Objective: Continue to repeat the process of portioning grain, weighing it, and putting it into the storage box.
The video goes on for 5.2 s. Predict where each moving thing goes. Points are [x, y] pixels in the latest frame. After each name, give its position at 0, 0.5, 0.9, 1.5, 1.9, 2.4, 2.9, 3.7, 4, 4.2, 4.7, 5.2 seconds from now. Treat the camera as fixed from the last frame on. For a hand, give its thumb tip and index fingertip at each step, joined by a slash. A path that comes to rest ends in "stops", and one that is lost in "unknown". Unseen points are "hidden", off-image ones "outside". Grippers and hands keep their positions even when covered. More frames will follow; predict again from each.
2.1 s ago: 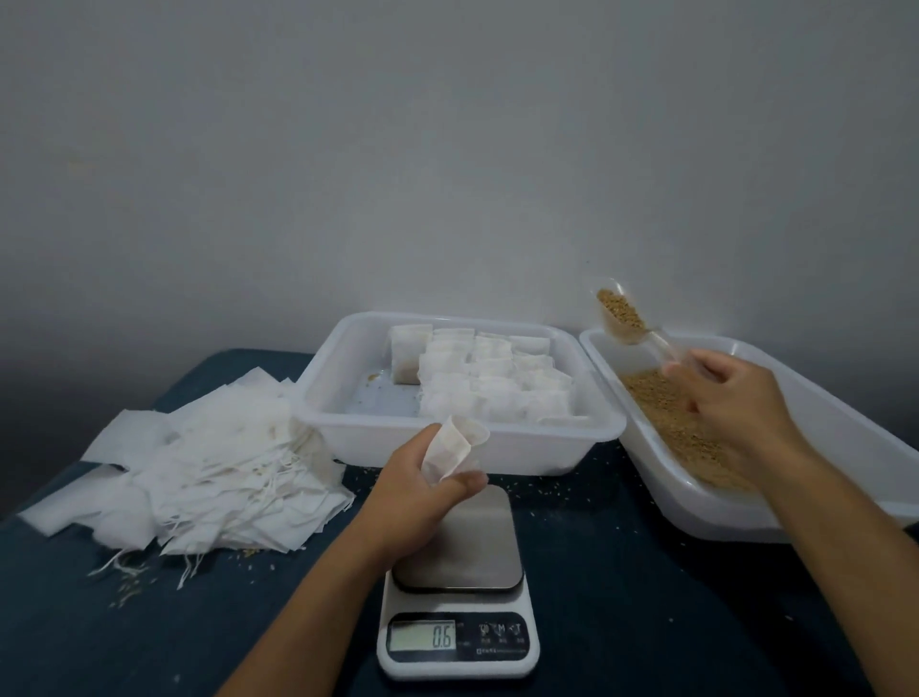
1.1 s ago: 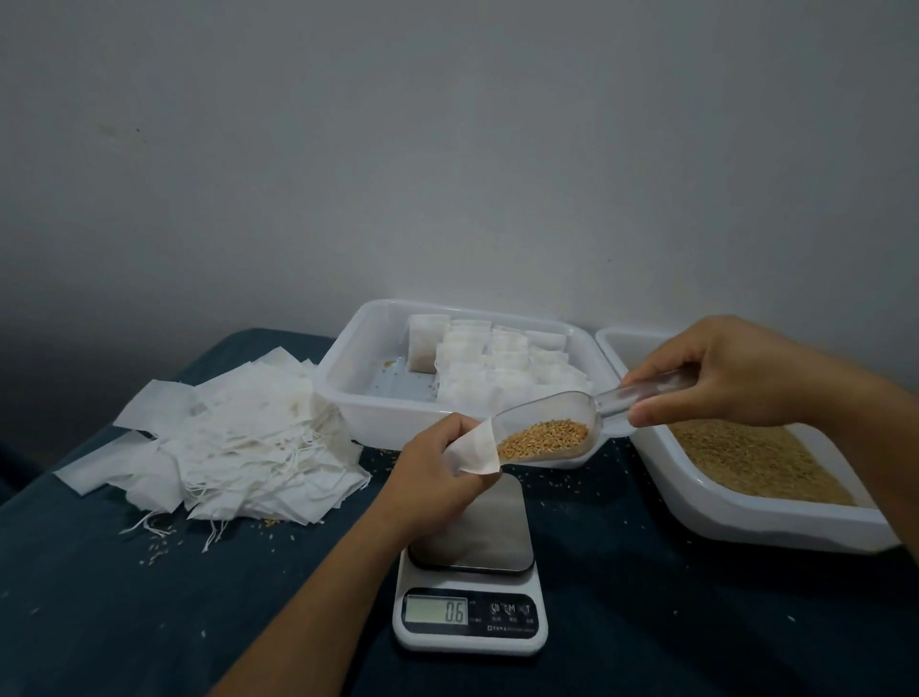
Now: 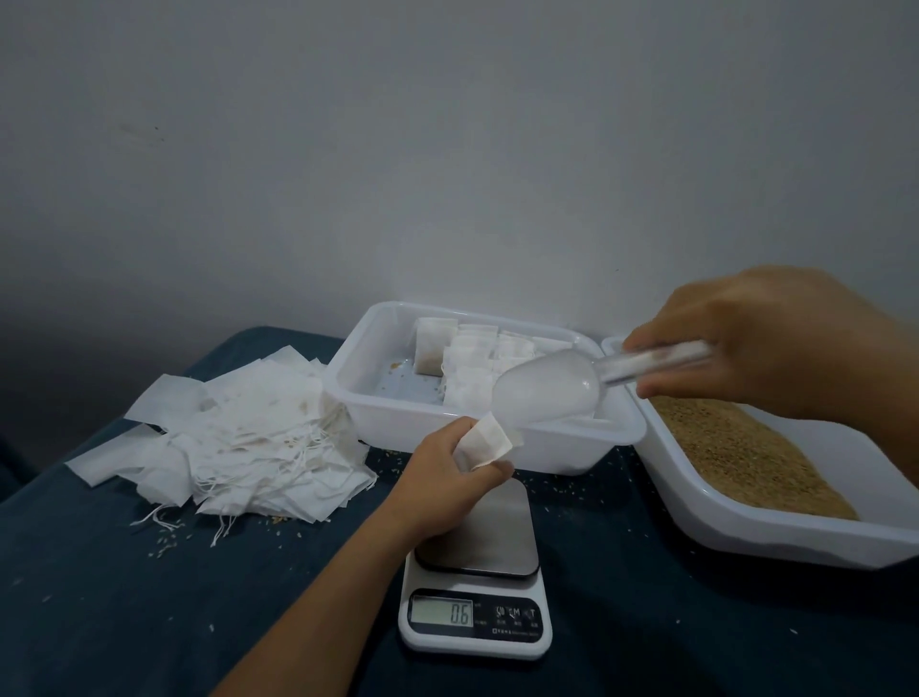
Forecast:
clear plastic scoop: [574, 381] [522, 352] [533, 345] [547, 360] [524, 370] [494, 395] [568, 379] [577, 378] [569, 381] [556, 387] [626, 371] [693, 444]
white drawstring pouch: [484, 444] [488, 453] [498, 465] [512, 457] [493, 479] [477, 500] [479, 500] [479, 500] [479, 500] [479, 500] [481, 500] [502, 483]
left hand: [507, 460]/[502, 441] [516, 463]/[524, 454] [523, 457]/[552, 447] [514, 438]/[526, 449] [492, 471]/[492, 471] [471, 486]/[480, 466] [412, 427]/[404, 433] [423, 436]/[416, 441] [439, 441]/[435, 442] [448, 445]/[444, 444] [459, 455]/[461, 443] [490, 445]/[482, 427]
right hand: [639, 387]/[619, 358] [514, 450]/[526, 444] [527, 445]/[542, 448] [533, 447]/[558, 455] [513, 459]/[542, 468] [489, 493]/[522, 481] [563, 428]/[565, 441] [560, 445]/[570, 439] [557, 444]/[569, 442] [547, 451]/[564, 459] [627, 399]/[641, 384] [705, 452]/[721, 469]

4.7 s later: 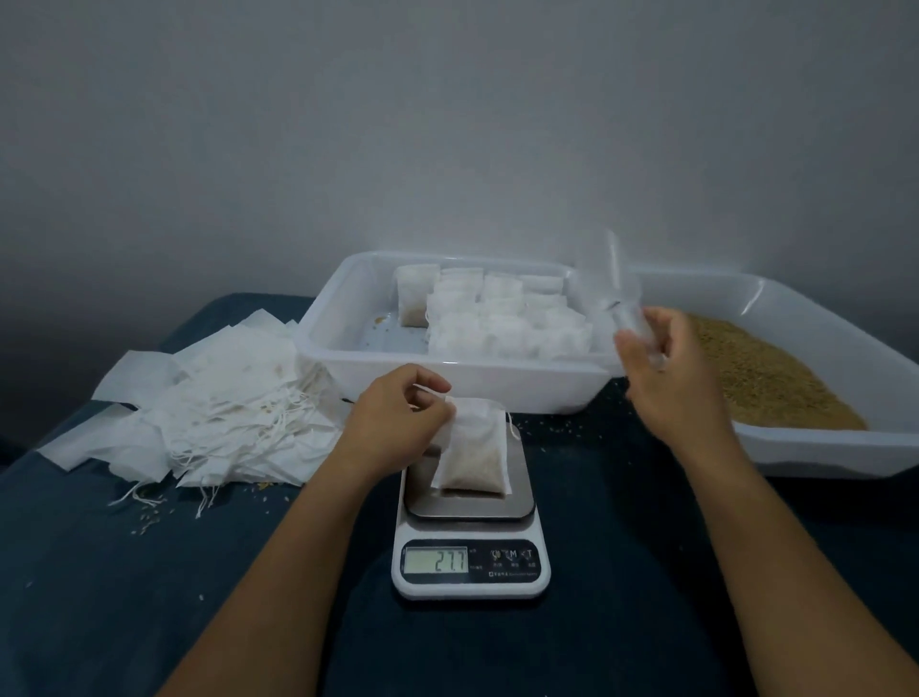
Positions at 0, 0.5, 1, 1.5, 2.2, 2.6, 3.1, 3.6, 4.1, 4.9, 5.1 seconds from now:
clear plastic scoop: [615, 295] [693, 369] [700, 378] [706, 388] stops
white drawstring pouch: [472, 447] [489, 427] [482, 420] [481, 422] [478, 421] [530, 349] [652, 281] [681, 280] [669, 296] [676, 302] [655, 315]
left hand: [445, 404]/[446, 392] [473, 389]/[462, 371] [480, 387]/[464, 373] [474, 386]/[461, 375] [478, 382]/[463, 373] [551, 363]/[541, 345] [663, 304]/[652, 293] [687, 301]/[669, 279] [674, 314]/[663, 290] [694, 342]/[674, 308] [670, 368]/[666, 339]
right hand: [619, 327]/[634, 309] [707, 376]/[724, 392] [524, 377]/[515, 345] [491, 411]/[491, 391] [491, 406]/[492, 407] [553, 324]/[546, 323] [682, 283]/[656, 296] [711, 272]/[690, 291] [701, 284]/[682, 316] [705, 254]/[706, 263] [661, 272]/[669, 274]

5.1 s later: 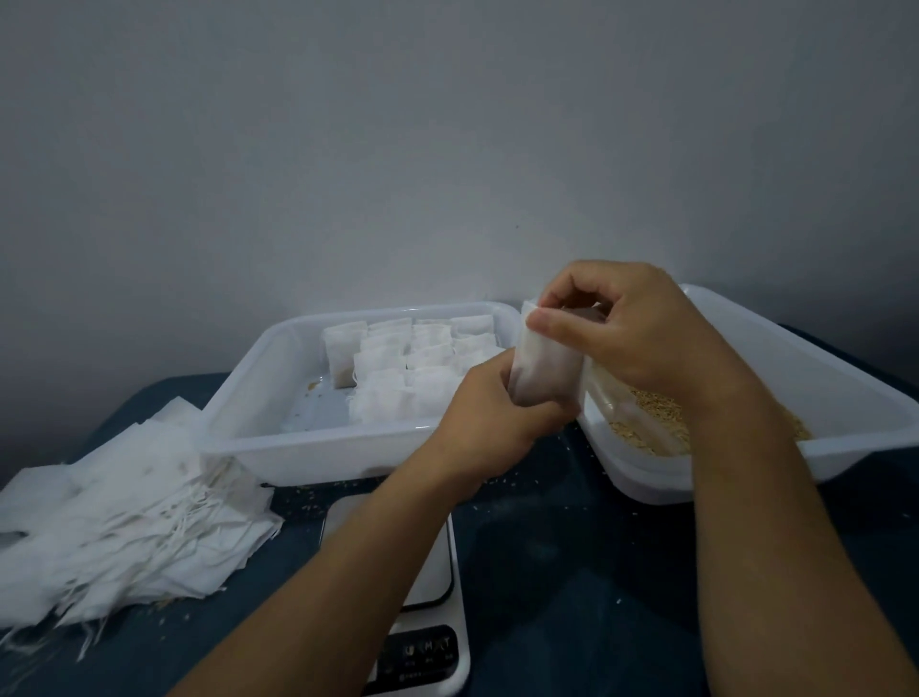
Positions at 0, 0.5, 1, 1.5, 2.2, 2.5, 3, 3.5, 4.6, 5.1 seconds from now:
white drawstring pouch: [547, 356] [429, 406] [387, 518] [392, 526] [392, 526] [392, 526] [392, 526] [370, 532] [333, 349] [309, 353]
left hand: [569, 410]/[561, 380] [462, 445]/[447, 406] [358, 523]/[356, 496] [335, 494]/[327, 477] [314, 507]/[317, 503] [315, 506]/[317, 506] [316, 506]/[321, 502] [316, 507]/[323, 502] [317, 498]/[320, 495] [313, 500]/[322, 500]
right hand: [532, 317]/[539, 319] [430, 383]/[446, 394] [388, 490]/[389, 489] [424, 467]/[428, 460] [456, 469]/[465, 498] [456, 469]/[463, 490] [431, 461]/[435, 481] [375, 490]/[383, 501] [355, 356]/[357, 355] [145, 423]/[137, 410]

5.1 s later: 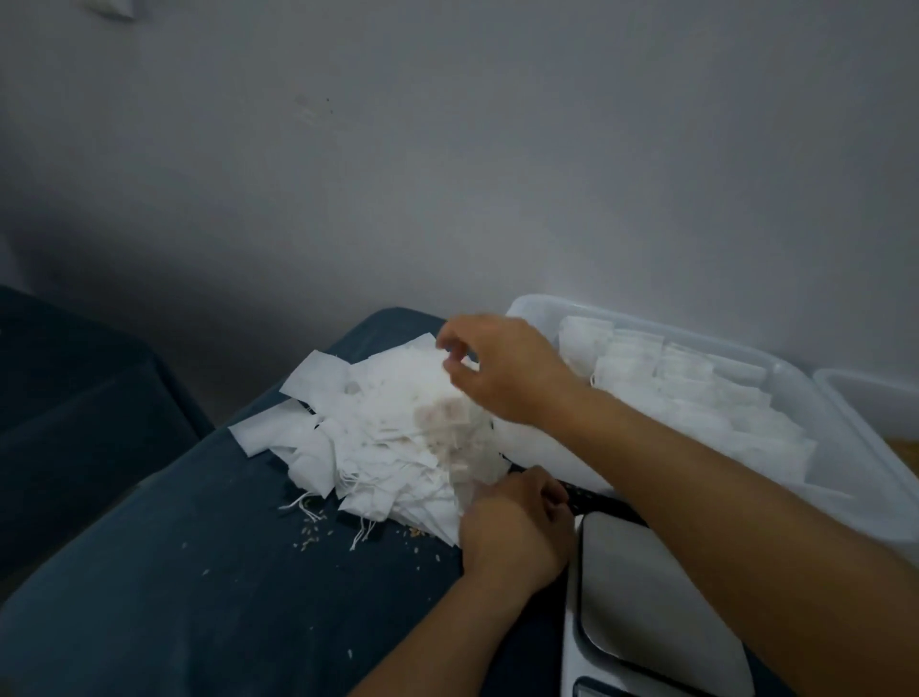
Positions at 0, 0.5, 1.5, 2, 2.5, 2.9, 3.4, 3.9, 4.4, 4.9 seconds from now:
white drawstring pouch: hidden hidden [435, 466] [501, 434] [473, 461] [489, 436] [484, 435] [653, 439] [706, 583] [701, 570]
white drawstring pouch: hidden hidden [403, 431] [438, 465] [406, 460] [442, 456] [418, 459] [431, 535] stops
left hand: [557, 496]/[561, 499] [556, 512]/[534, 477] [557, 522]/[530, 477] [540, 483]/[554, 504] [553, 498]/[560, 490] [574, 494]/[577, 494] [586, 487]/[584, 492] [630, 478]/[641, 492] [678, 476]/[738, 525] [699, 531]/[721, 524]
right hand: [448, 358]/[439, 343] [438, 405]/[440, 422] [432, 471]/[426, 453] [541, 417]/[536, 432] [488, 389]/[487, 384] [497, 362]/[491, 350] [509, 349]/[486, 343] [784, 395]/[765, 373] [821, 525]/[806, 504] [779, 545]/[771, 505]

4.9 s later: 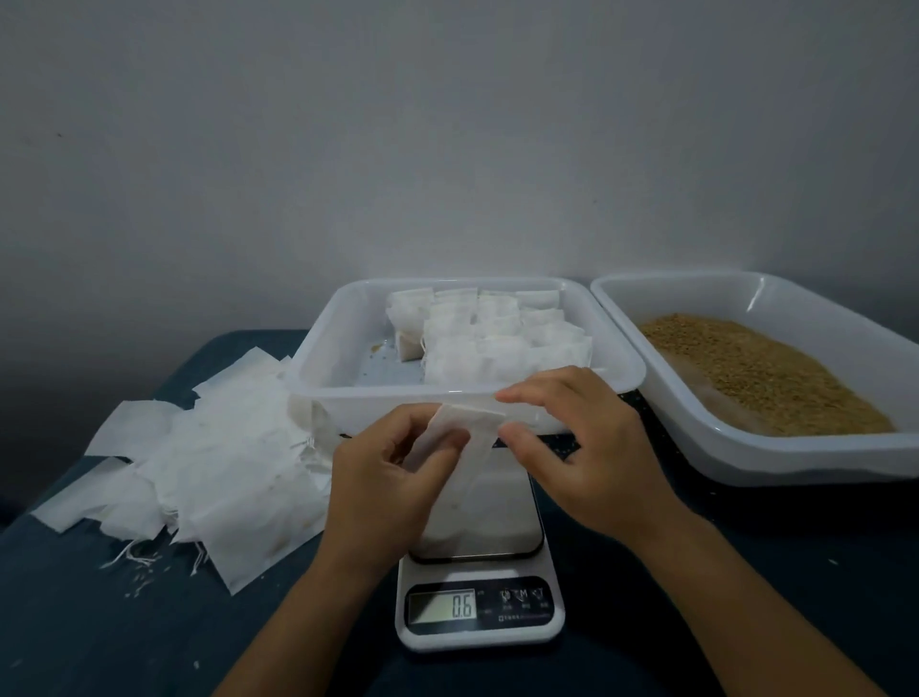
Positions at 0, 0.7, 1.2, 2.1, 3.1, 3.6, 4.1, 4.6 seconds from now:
clear plastic scoop: [709, 394] [709, 394] [709, 394] [709, 394] [709, 394] [702, 382] [784, 348] [716, 369]
white drawstring pouch: [462, 463] [464, 471] [476, 463] [526, 438] [503, 457] [511, 438] [510, 436] [501, 430]
left hand: [461, 434]/[464, 422] [463, 436]/[462, 420] [497, 478]/[484, 398] [542, 478]/[559, 439] [540, 492]/[527, 467] [547, 466]/[514, 437] [535, 455]/[503, 439] [528, 447]/[497, 439]
right hand: [509, 421]/[503, 394] [493, 433]/[493, 418] [501, 438]/[502, 433] [553, 454]/[577, 465] [528, 462]/[535, 481] [721, 411]/[737, 418] [830, 353]/[830, 343] [724, 369]/[747, 373]

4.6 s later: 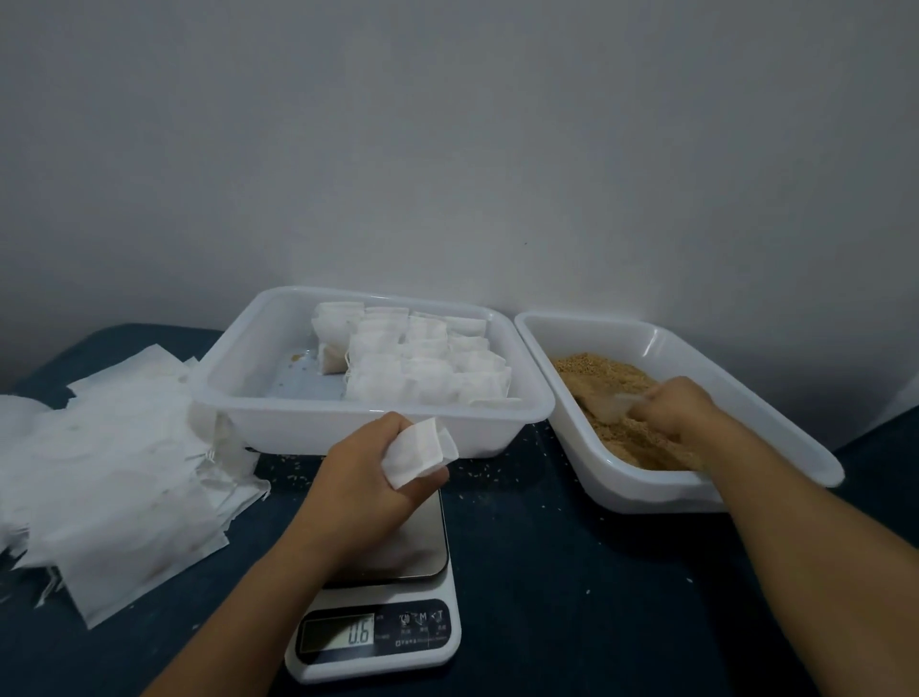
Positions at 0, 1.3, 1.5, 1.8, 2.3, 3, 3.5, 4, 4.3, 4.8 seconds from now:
clear plastic scoop: [615, 407] [485, 405] [487, 420] [485, 423] [481, 416] [498, 399] [427, 334] [451, 311] [524, 309] [602, 418]
white drawstring pouch: [418, 453] [377, 426] [389, 438] [404, 451] [406, 453] [400, 440] [392, 462] [423, 436] [411, 425] [408, 424]
left hand: [442, 471]/[413, 462] [408, 432]/[383, 427] [416, 449]/[391, 439] [430, 467]/[417, 438] [435, 465]/[420, 448] [426, 453]/[412, 441] [420, 448]/[446, 440] [435, 462]/[451, 443] [438, 457]/[437, 436] [431, 460]/[420, 445]
right hand: [620, 407]/[638, 413] [552, 415]/[536, 387] [550, 422]/[533, 395] [547, 408]/[526, 383] [538, 397]/[520, 380] [585, 404]/[561, 368] [428, 439]/[430, 415] [447, 406]/[469, 411] [507, 362]/[519, 365] [617, 435]/[634, 445]

